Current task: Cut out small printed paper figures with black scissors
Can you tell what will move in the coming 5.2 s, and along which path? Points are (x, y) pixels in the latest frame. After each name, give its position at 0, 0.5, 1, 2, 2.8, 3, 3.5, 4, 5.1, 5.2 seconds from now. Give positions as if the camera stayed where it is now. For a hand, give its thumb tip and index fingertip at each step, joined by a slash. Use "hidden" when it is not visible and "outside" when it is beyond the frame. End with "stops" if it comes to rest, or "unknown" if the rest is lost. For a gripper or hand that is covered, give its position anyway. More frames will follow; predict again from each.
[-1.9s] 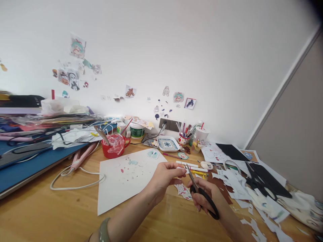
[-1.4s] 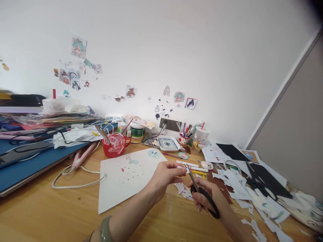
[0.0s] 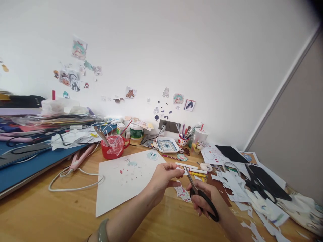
small printed paper figure: (182, 169) (185, 174) (184, 174) (184, 174) (183, 174) (183, 174) (183, 176) (184, 180) stops
left hand: (185, 171)/(181, 171) (186, 173)/(184, 174) (186, 174)/(184, 175) (186, 174)/(183, 174) (185, 174)/(182, 173) (186, 174)/(182, 174) (185, 174)/(183, 175) (188, 177)/(184, 177) stops

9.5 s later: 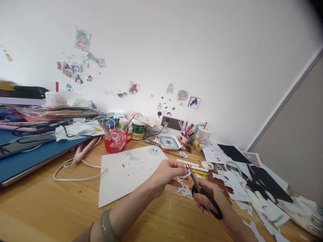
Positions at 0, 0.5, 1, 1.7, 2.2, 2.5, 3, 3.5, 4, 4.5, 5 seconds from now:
small printed paper figure: (186, 175) (186, 174) (186, 170) (185, 166) stops

